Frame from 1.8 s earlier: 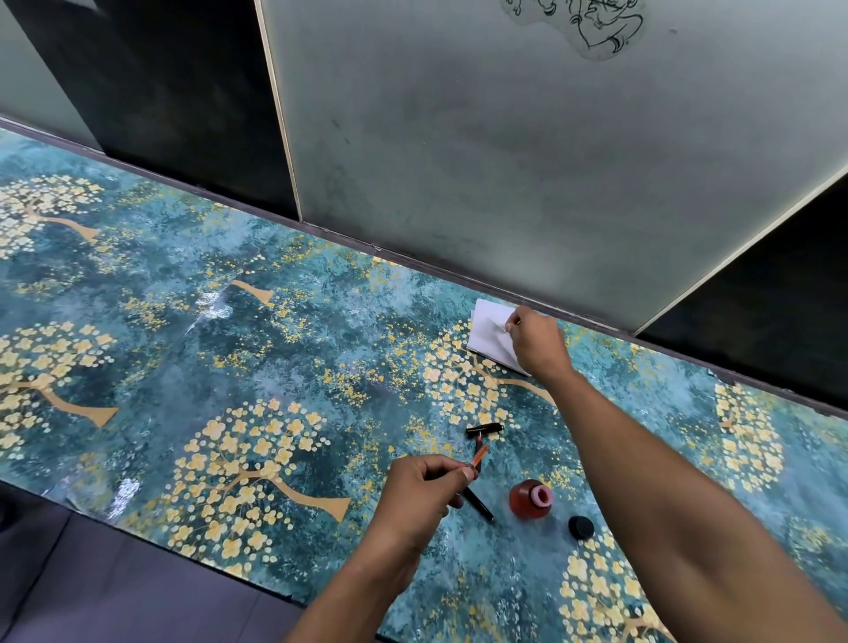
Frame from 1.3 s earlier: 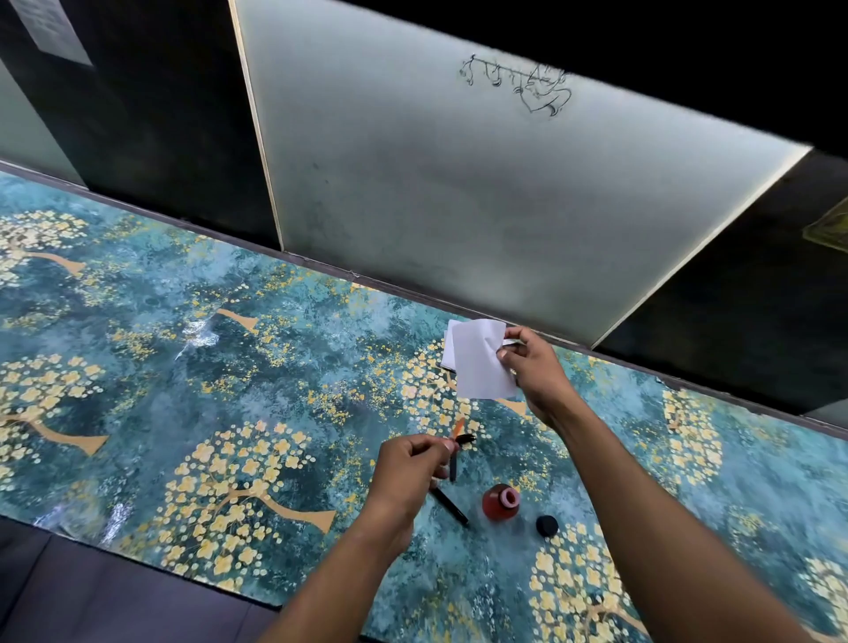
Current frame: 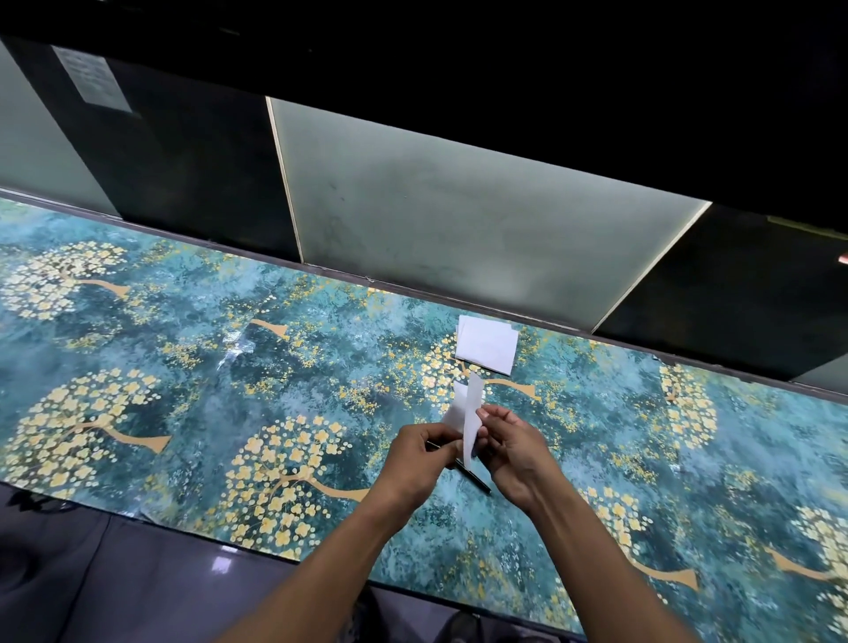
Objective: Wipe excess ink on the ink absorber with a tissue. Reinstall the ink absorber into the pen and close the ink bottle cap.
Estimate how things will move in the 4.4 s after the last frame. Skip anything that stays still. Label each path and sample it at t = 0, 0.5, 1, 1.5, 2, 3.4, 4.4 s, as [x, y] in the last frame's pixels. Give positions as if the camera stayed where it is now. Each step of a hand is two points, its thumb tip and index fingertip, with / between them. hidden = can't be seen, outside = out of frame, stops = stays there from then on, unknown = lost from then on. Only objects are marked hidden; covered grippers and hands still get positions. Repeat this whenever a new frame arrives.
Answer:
red ink absorber: hidden hidden hidden hidden [475, 425] [523, 437] [417, 437]
white tissue sheet: [468, 414] [471, 414] [466, 412] [471, 406] [491, 397] [551, 414] [552, 414]
left hand: [473, 441]/[483, 440] [458, 443]/[463, 441] [466, 431]/[465, 436] [464, 440]/[462, 449] [471, 436]/[467, 443] [516, 454]/[521, 454] [423, 449]/[421, 448]
right hand: [477, 415]/[480, 414] [479, 417]/[474, 417] [470, 415]/[468, 408] [479, 413]/[478, 407] [511, 397]/[497, 396] [573, 415]/[587, 408] [460, 454]/[462, 446]

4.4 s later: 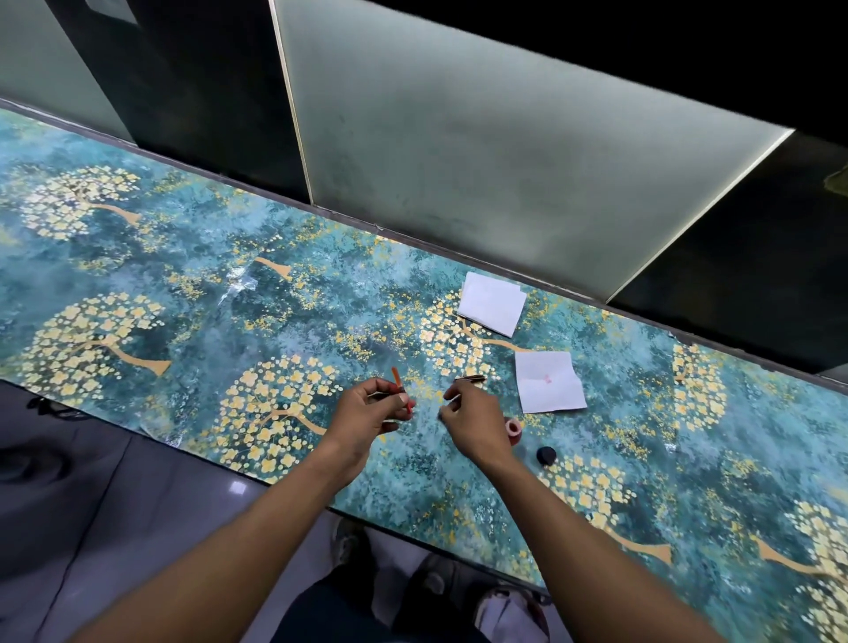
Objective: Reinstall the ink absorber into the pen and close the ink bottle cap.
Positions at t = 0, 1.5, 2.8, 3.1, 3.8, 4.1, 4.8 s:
black pen barrel: hidden [425, 410] [394, 410] [396, 407] [420, 397] stops
black pen nib section: hidden hidden hidden [462, 403] [439, 370] [439, 377] [434, 378]
left hand: [405, 398]/[403, 397] [413, 402]/[413, 390] [397, 401]/[406, 391] [398, 401]/[405, 391] [421, 391]/[425, 387] stops
right hand: [446, 408]/[449, 400] [413, 409]/[414, 404] [466, 388]/[475, 386] [465, 388]/[470, 395] [450, 366]/[451, 364] [447, 370]/[448, 366] [435, 367]/[436, 368]

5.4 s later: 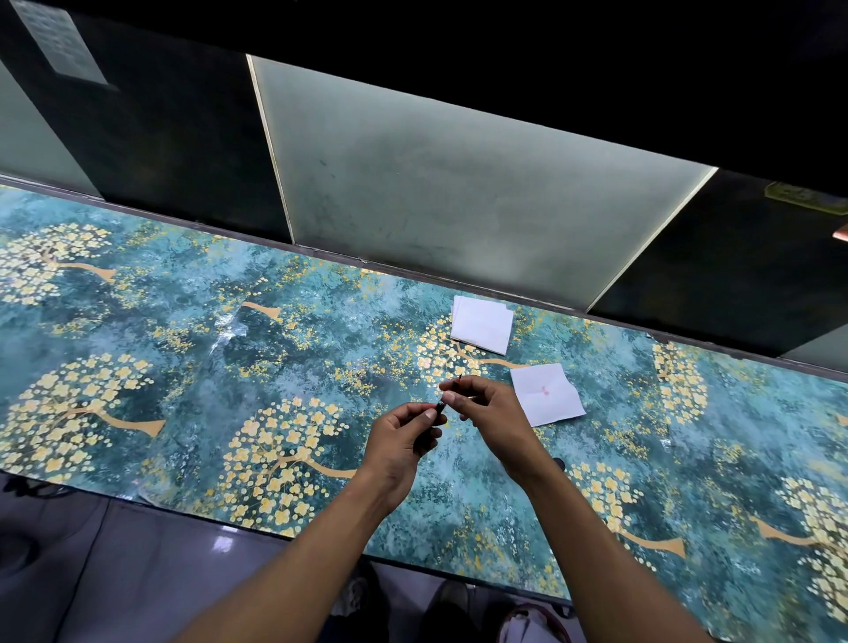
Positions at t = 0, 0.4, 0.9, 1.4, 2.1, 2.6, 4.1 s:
black pen barrel: [429, 422] [434, 419] [437, 421] [440, 419] [447, 421] [418, 436] [456, 435]
black pen nib section: [441, 403] [446, 401] [450, 399] [453, 400] [460, 401] [431, 397] hidden
left hand: [435, 414]/[438, 412] [438, 413]/[442, 409] [441, 413]/[445, 409] [446, 411]/[448, 409] [453, 413]/[455, 411] [421, 424]/[426, 416] [463, 427]/[464, 423]
right hand: [444, 395]/[442, 394] [448, 388]/[449, 393] [453, 388]/[451, 389] [456, 388]/[456, 391] [455, 386]/[468, 403] [474, 393]/[473, 389] [470, 390]/[490, 403]

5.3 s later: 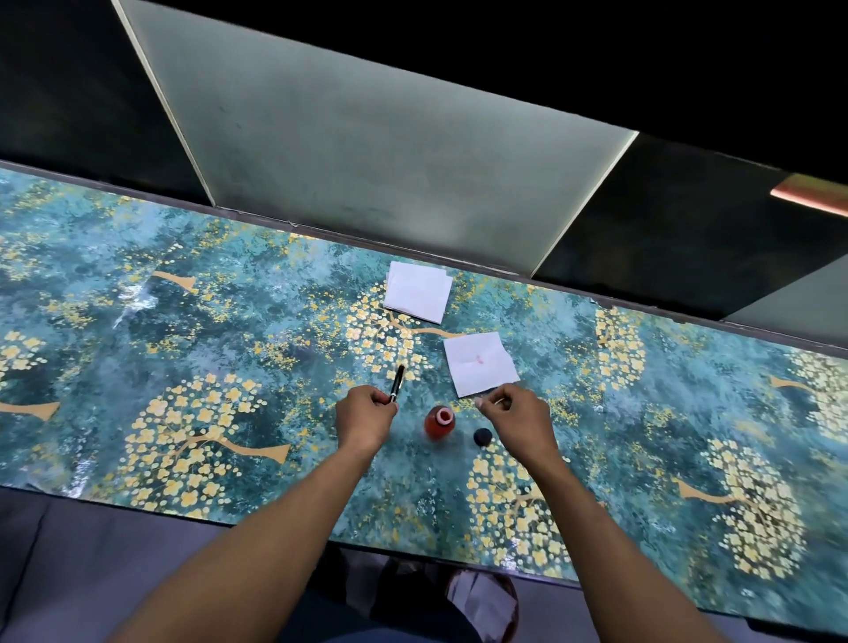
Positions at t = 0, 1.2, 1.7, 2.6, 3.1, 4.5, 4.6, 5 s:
black ink bottle cap: [482, 436] [455, 410] [445, 413] stops
left hand: [396, 402]/[392, 406] [447, 435]/[440, 404] [443, 433]/[445, 408] stops
right hand: [479, 399]/[489, 408] [457, 418]/[445, 403] [445, 420]/[447, 410] [447, 420]/[452, 408] [438, 412]/[454, 406] [443, 421]/[448, 408] stops

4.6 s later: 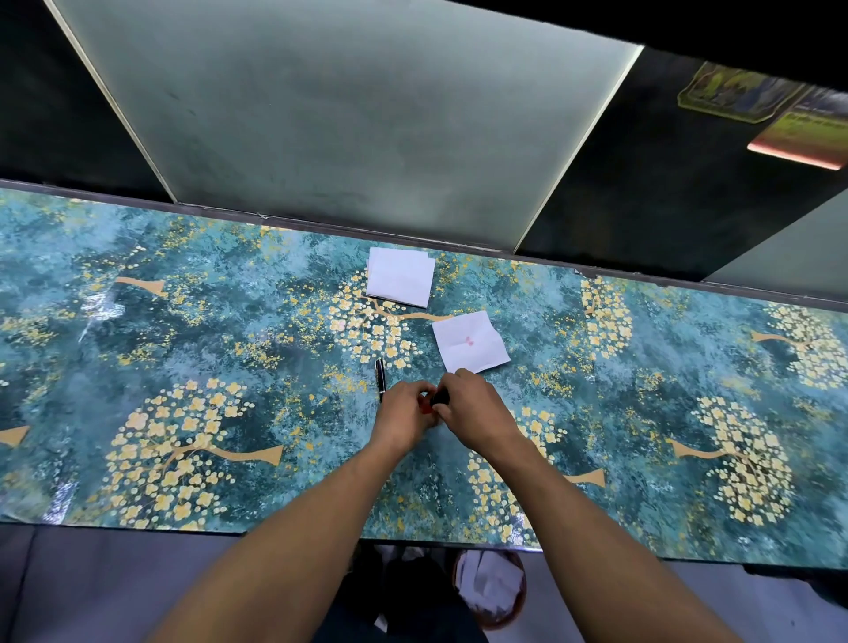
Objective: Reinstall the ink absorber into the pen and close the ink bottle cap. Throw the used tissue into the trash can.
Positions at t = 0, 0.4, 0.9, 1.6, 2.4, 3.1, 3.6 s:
white tissue sheet: [470, 343] [470, 343] [470, 343] [471, 344] [522, 397] [560, 591] [537, 597]
left hand: [436, 421]/[439, 397] [438, 422]/[440, 396] [446, 423]/[429, 396] [442, 448]/[417, 412] [445, 483]/[426, 444] outside/[475, 611] [485, 630]/[484, 588]
right hand: [436, 404]/[443, 393] [435, 403]/[445, 392] [457, 391]/[465, 383] [483, 350]/[503, 345] [524, 420]/[531, 422] [552, 632]/[564, 625] [540, 630]/[551, 623]

